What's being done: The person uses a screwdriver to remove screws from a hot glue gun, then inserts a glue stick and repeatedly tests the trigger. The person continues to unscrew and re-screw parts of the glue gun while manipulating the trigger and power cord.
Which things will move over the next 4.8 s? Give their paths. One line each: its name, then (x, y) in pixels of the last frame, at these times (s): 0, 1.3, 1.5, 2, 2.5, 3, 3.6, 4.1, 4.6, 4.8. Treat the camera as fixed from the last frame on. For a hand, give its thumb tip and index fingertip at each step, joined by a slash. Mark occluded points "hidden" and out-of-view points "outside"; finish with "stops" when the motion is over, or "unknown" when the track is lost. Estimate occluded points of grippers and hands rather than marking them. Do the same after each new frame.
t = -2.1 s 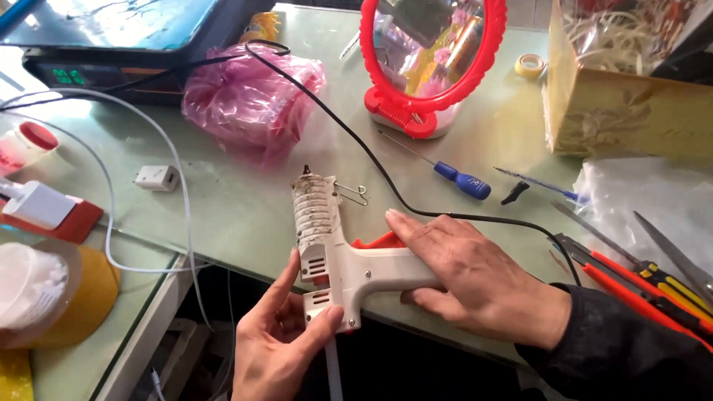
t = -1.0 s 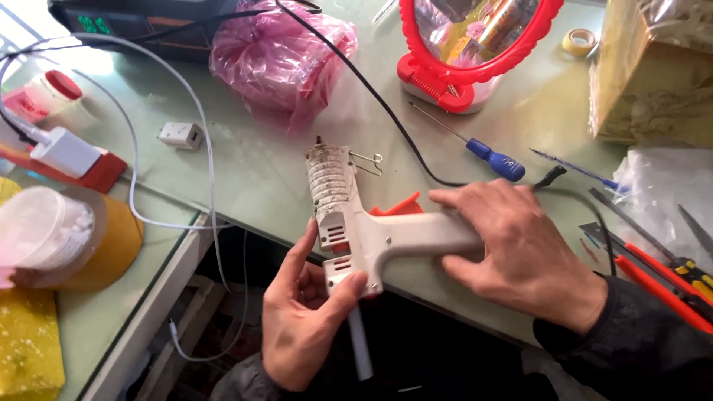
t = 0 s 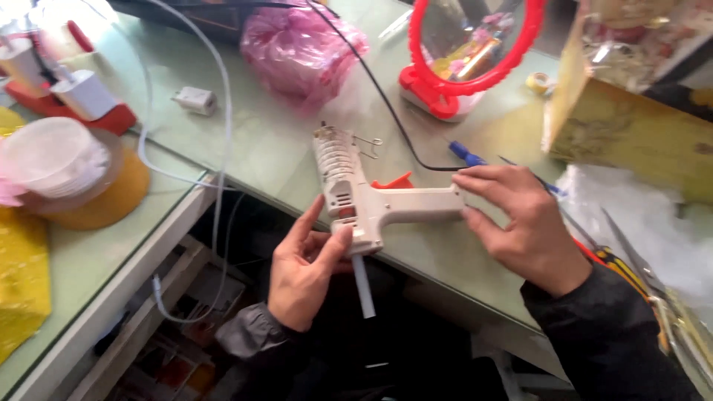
white hot glue gun: (368, 205) (364, 217) (367, 211) (368, 211) (366, 209) (368, 210) (364, 196) (380, 192) (375, 193) (372, 196)
blue-handled screwdriver: (459, 149) (459, 149) (459, 149) (460, 152) (574, 122) (586, 160) (575, 166) (590, 194) (591, 185) (589, 171)
left hand: (346, 234)/(324, 197) (341, 252)/(321, 211) (346, 251)/(326, 210) (345, 270)/(335, 244) (351, 278)/(353, 256) (357, 248)/(358, 250) (450, 233)/(430, 201) (453, 237)/(444, 210) (446, 241)/(437, 213) (446, 243)/(430, 217)
right hand: (464, 209)/(454, 179) (446, 236)/(456, 195) (501, 204)/(505, 177) (481, 153)/(483, 155) (598, 130)/(618, 86) (631, 159)/(650, 121) (611, 160)/(607, 115) (637, 177)/(614, 144) (642, 172)/(625, 135) (639, 161)/(633, 122)

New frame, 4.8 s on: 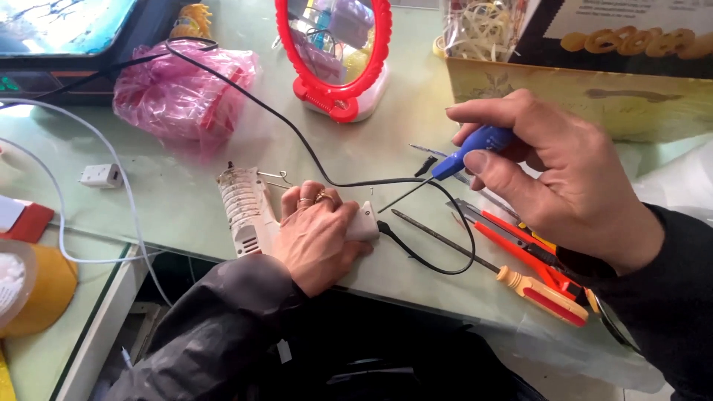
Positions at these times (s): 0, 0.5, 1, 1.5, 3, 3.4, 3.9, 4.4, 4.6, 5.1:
white hot glue gun: (281, 226) (282, 232) (291, 232) (287, 247) (266, 233) (266, 232) (267, 231) (266, 236) stops
blue-handled screwdriver: (448, 167) (480, 260) (426, 278) (456, 235) (398, 209) stops
left hand: (366, 251)/(348, 228) (363, 263)/(356, 222) (365, 274)/(359, 228) (374, 296)/(362, 231) (304, 275)/(296, 261) (306, 276)/(301, 254) stops
right hand: (470, 159)/(456, 118) (441, 218)/(430, 225) (389, 259)/(366, 233) (419, 213)/(390, 197) (326, 219)/(330, 229) (349, 223)/(336, 236) (339, 225)/(338, 239) (326, 241)/(333, 246) (319, 235)/(332, 235) (323, 227)/(340, 235)

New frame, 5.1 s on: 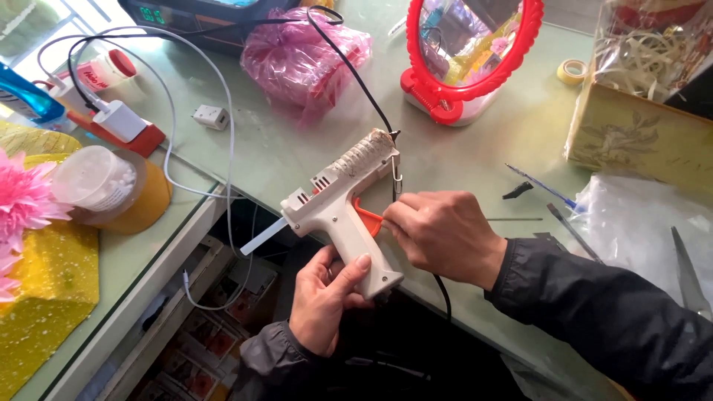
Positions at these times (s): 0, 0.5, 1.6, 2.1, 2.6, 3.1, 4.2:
white hot glue gun: (335, 208) (338, 211) (342, 210) (340, 209) (339, 213) (341, 210) (355, 222)
left hand: (366, 258)/(363, 240) (367, 261)/(365, 241) (369, 261)/(366, 242) (371, 261)/(367, 241) (374, 262)/(365, 241) (369, 262)/(367, 245) (262, 269)/(270, 245)
right hand: (394, 217)/(407, 229) (392, 219)/(406, 230) (392, 223)/(402, 228) (391, 221)/(403, 224) (390, 239)/(399, 241) (399, 207)/(396, 214) (384, 305)/(389, 244)

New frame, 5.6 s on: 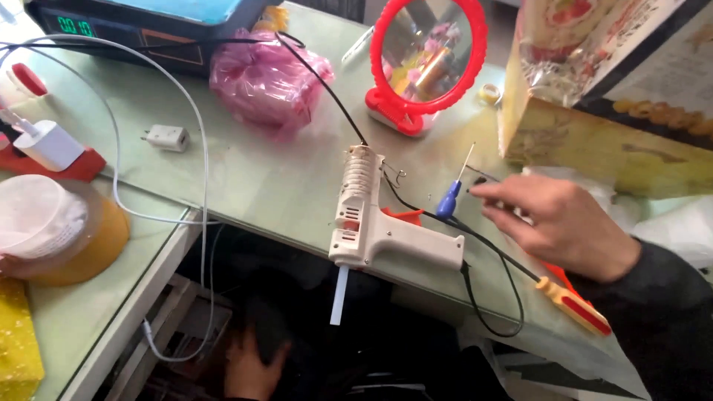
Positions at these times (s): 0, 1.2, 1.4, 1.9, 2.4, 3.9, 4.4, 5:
blue-handled screwdriver: (455, 188) hidden hidden hidden hidden (547, 107) (420, 170) (526, 173)
black power plug with cord: (10, 132) (10, 132) (4, 126) outside outside (135, 174) stops
left hand: (287, 344)/(251, 323) (103, 220)/(107, 208) (17, 137)/outside outside outside (315, 263)/(313, 254) (332, 252)/(330, 252) (362, 255)/(335, 228)
right hand: (486, 217)/(471, 194) (183, 100)/(179, 93) outside outside outside (550, 95)/(531, 92) (441, 163)/(448, 115) (553, 163)/(566, 129)

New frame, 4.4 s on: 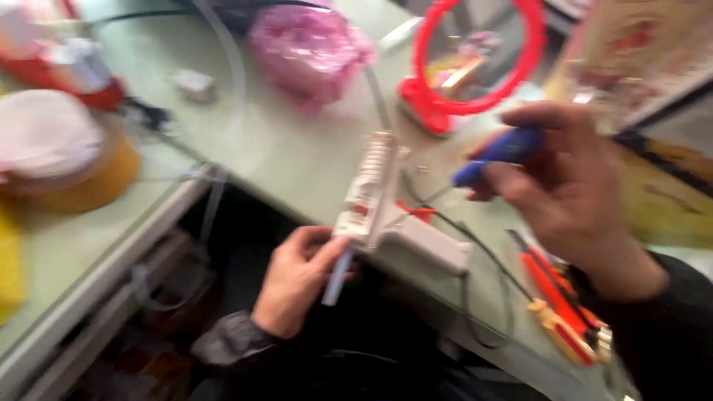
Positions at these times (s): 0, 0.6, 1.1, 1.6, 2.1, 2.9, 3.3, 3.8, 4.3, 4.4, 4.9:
blue-handled screwdriver: (472, 173) (572, 193) (566, 203) (556, 202) (546, 207) (541, 219) (445, 315) (364, 395) (364, 395) outside outside
left hand: (347, 238)/(342, 237) (382, 247)/(360, 214) (429, 247)/(437, 234) (432, 242)/(436, 237) (429, 244)/(434, 238) (433, 253)/(440, 239) (450, 257)/(445, 233) (199, 279)/(197, 268) (252, 302)/(257, 293) (265, 298)/(270, 289) (367, 334)/(395, 327)
right hand: (491, 169)/(511, 121) (600, 192)/(622, 160) (580, 208)/(596, 176) (571, 212)/(583, 178) (583, 213)/(573, 169) (577, 226)/(557, 196) (442, 321)/(433, 270) (364, 366)/(343, 328) outside/(395, 386) outside (414, 369)/(392, 346)

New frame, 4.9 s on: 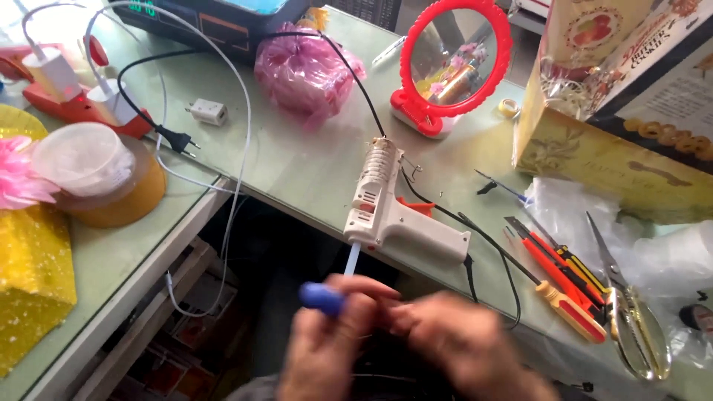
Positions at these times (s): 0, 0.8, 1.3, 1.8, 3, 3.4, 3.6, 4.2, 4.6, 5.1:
white hot glue gun: (391, 212) (393, 211) (392, 212) (393, 205) (394, 197) (395, 193) (395, 194) (393, 201) stops
blue-handled screwdriver: (332, 305) (341, 225) (346, 217) (349, 219) (462, 76) (474, 97) (457, 120) (445, 131) (449, 129) (462, 121)
left hand: (368, 300)/(394, 298) (379, 248)/(347, 217) (380, 246)/(348, 216) (359, 238)/(345, 206) (393, 185)/(369, 161) (393, 183)/(371, 159) (392, 181)/(370, 158) (390, 179)/(370, 162) (391, 181)/(368, 163) (393, 181)/(375, 162)
right hand: (416, 339)/(396, 323) (431, 260)/(443, 231) (436, 263)/(434, 217) (442, 235)/(444, 186) (472, 66)/(469, 63) (440, 113)/(454, 127) (408, 147)/(429, 154) (409, 152)/(416, 161) (412, 154)/(420, 163) (420, 160)/(431, 164)

